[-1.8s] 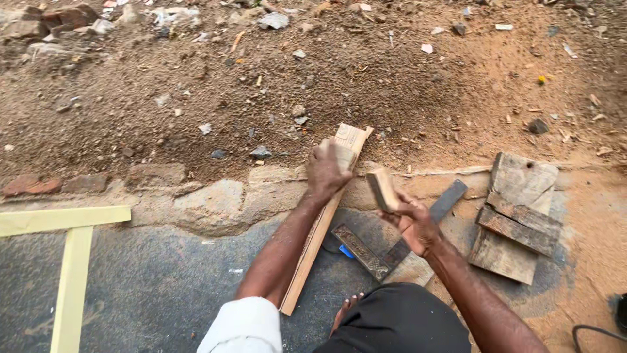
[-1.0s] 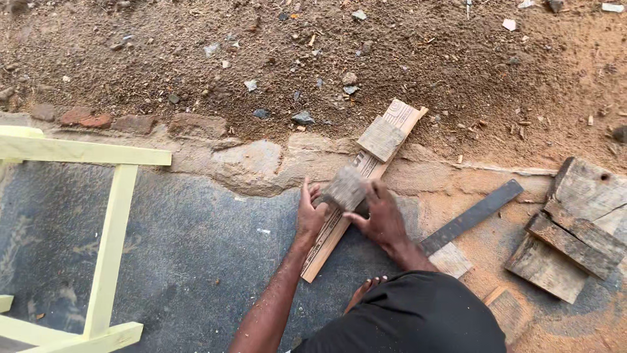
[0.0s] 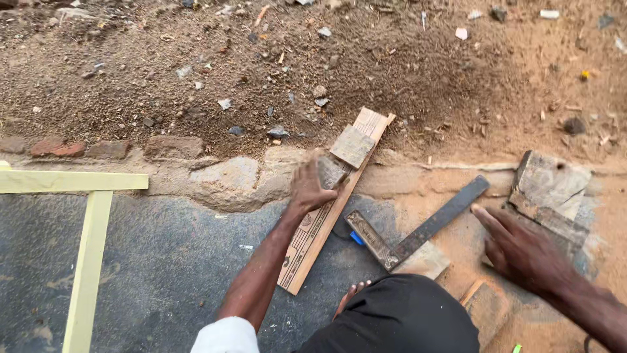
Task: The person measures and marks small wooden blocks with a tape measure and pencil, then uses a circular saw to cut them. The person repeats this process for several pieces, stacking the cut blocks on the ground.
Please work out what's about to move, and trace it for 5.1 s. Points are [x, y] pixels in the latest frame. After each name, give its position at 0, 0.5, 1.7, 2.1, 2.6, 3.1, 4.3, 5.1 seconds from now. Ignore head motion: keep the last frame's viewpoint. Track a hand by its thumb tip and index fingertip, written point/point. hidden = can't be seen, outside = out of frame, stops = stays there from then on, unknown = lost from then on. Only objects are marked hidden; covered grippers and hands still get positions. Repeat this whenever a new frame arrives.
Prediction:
grey square wood block: [330, 172] [349, 173] [337, 190] stops
brown-grey square wood block: hidden hidden [307, 200] [308, 208] [310, 220] stops
thick weathered wood plank: [486, 311] [486, 311] [486, 311] [486, 311] [496, 350] outside outside [537, 268]
cracked dark wood piece: [551, 220] [551, 220] [551, 220] [551, 220] [551, 220] [551, 220] [537, 284] [475, 330]
left hand: [341, 191]/[318, 151] [351, 186]/[331, 149] [320, 199]/[289, 180] [337, 217]/[318, 185] [441, 301]/[449, 281] [462, 308]/[480, 289] [500, 285]/[500, 269] [498, 241]/[501, 232]
right hand: [487, 246]/[479, 208] [417, 224]/[423, 191] [363, 189]/[361, 178] [532, 329]/[531, 311] outside/[486, 323] outside/[507, 306] outside/[560, 349] [588, 297]/[593, 286]

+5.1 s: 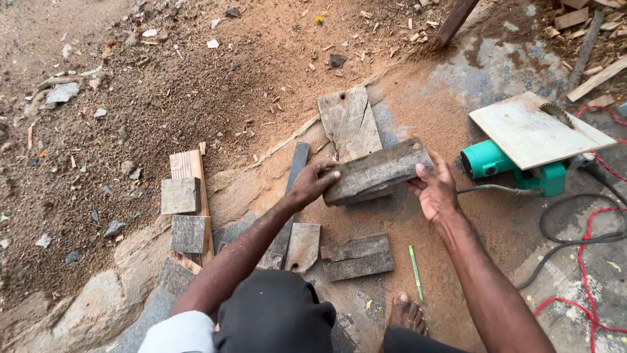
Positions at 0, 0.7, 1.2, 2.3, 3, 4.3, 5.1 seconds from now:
thick weathered wood plank: [377, 172] [366, 156] stops
small pale wood piece with hole: [303, 246] [303, 246] [303, 246] [331, 229] [319, 225] stops
metal try square: [283, 226] [283, 222] [264, 205] stops
blue tape measure: [238, 262] [238, 262] [238, 262] [238, 262] [238, 262] [336, 237] [361, 198]
green pen: [415, 272] [412, 272] [403, 236] [375, 237] [397, 204] [356, 214] [408, 175]
left hand: [339, 174]/[342, 163] [287, 282]/[282, 260] [272, 249]/[267, 228] [304, 252]/[325, 224] [254, 348]/[245, 340] [329, 226]/[326, 233] [371, 211]/[362, 190]
right hand: [419, 166]/[423, 154] [405, 279]/[418, 278] [401, 247]/[397, 247] [357, 240]/[362, 228] [394, 208]/[393, 207] [336, 229]/[333, 223] [383, 183]/[383, 187]

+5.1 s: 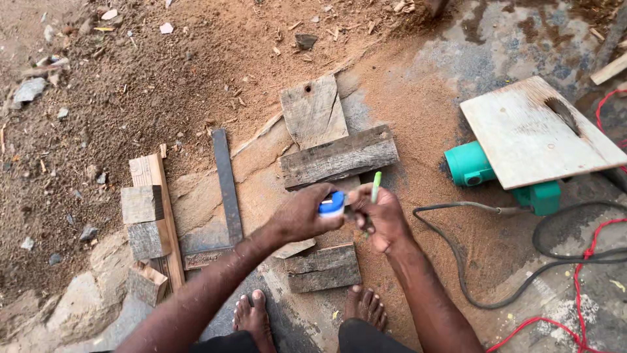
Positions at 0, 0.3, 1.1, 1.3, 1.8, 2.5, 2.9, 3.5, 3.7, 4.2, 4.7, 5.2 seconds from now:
thick weathered wood plank: [339, 158] [339, 158] [339, 158] [339, 158] [339, 158] [339, 158] [341, 152] [340, 149] [340, 150] [345, 152] [344, 151] [316, 159]
metal try square: [231, 211] [231, 211] [231, 211] [231, 211] [231, 211] [231, 211] [232, 209] [201, 192] [188, 103] [335, 174] [344, 174] [346, 174]
blue tape measure: [332, 204] [282, 175] [277, 173] [279, 170] [278, 169] [278, 165] [228, 285] hidden hidden hidden hidden hidden
green pen: [375, 188] [408, 131] [378, 157] [376, 154] [372, 154] [391, 155] [365, 136] [368, 135] [368, 136] [368, 135] [368, 138] [406, 262]
left hand: [341, 221]/[337, 193] [290, 177]/[285, 169] [289, 170]/[280, 166] [289, 168]/[280, 166] [290, 167]/[280, 164] [290, 161]/[284, 163] [237, 254]/[225, 230] [208, 197]/[205, 180] [115, 146]/[136, 126] [330, 125]/[326, 107] [337, 133]/[334, 112] [339, 137]/[335, 120]
right hand: [357, 187]/[359, 190] [391, 135]/[393, 135] [363, 155]/[362, 152] [361, 149]/[359, 148] [359, 149]/[357, 147] [379, 144]/[374, 138] [376, 168]/[360, 121] [376, 168]/[363, 120] [375, 165]/[363, 120] [381, 163]/[364, 122] [385, 167]/[366, 126] [391, 263]/[404, 286]

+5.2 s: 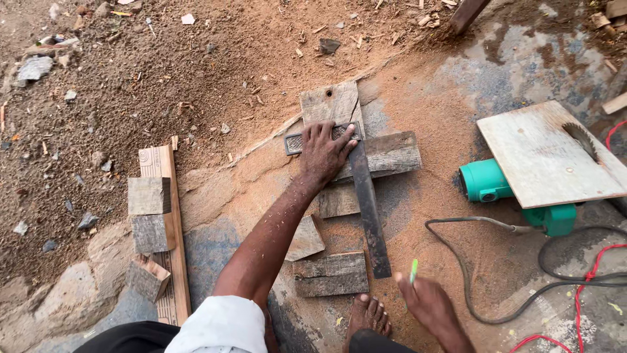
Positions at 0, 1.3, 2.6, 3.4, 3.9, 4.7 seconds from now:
green pen: [412, 273] [413, 309] stops
teal circular saw: [535, 175] [541, 171] [435, 196] [433, 181] [431, 168] [442, 103]
left hand: [354, 145]/[351, 127] [353, 187]/[353, 124] stops
right hand: [395, 273]/[406, 297] [577, 199]/[553, 190] [436, 202]/[452, 173] [436, 184]/[451, 155] [437, 168]/[451, 140] [480, 86]/[483, 77]

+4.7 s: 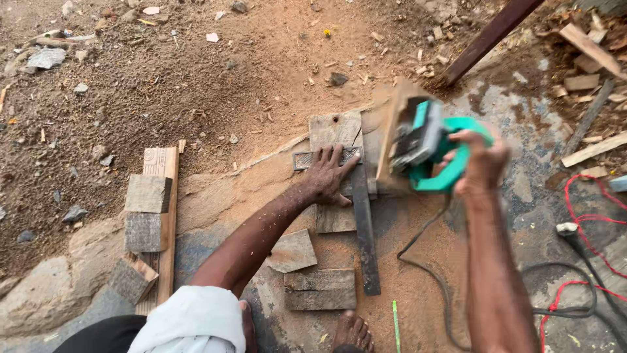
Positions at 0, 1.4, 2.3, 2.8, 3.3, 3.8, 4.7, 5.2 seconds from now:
square weathered wood offcut: hidden hidden [394, 195] [425, 257] outside outside outside outside
cracked dark wood piece: [319, 289] [319, 289] [319, 289] [319, 289] [315, 301] [305, 257] [315, 262] [315, 262]
metal try square: [362, 201] outside outside outside outside outside outside [421, 349]
green pen: [396, 326] [396, 326] [404, 334] [460, 333] outside outside outside outside
teal circular saw: [431, 143] [474, 197] stops
right hand: [463, 132]/[466, 125] outside [389, 344]/[393, 337] [435, 317]/[438, 296] outside outside outside outside

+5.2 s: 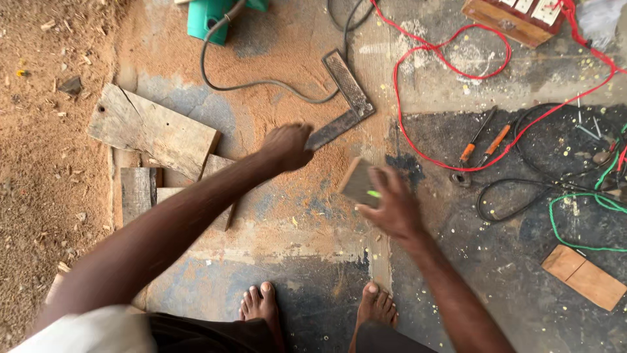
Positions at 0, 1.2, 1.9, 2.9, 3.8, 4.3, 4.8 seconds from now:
metal try square: [335, 128] [286, 202] stops
green pen: [373, 194] [388, 187] outside outside [382, 208] [384, 226] [375, 231]
flat dark metal ruler: hidden hidden hidden outside [332, 158] [347, 184] [345, 188]
left hand: [308, 152]/[307, 133] [261, 140]/[256, 149] [322, 139]/[261, 104] [325, 140]/[266, 105] [333, 153]/[338, 160] [362, 193]/[341, 156] [357, 199]/[349, 162]
right hand: [363, 209]/[378, 168] [371, 183]/[369, 174] outside outside [360, 211]/[362, 178] [368, 222]/[369, 208] [360, 229]/[360, 214]

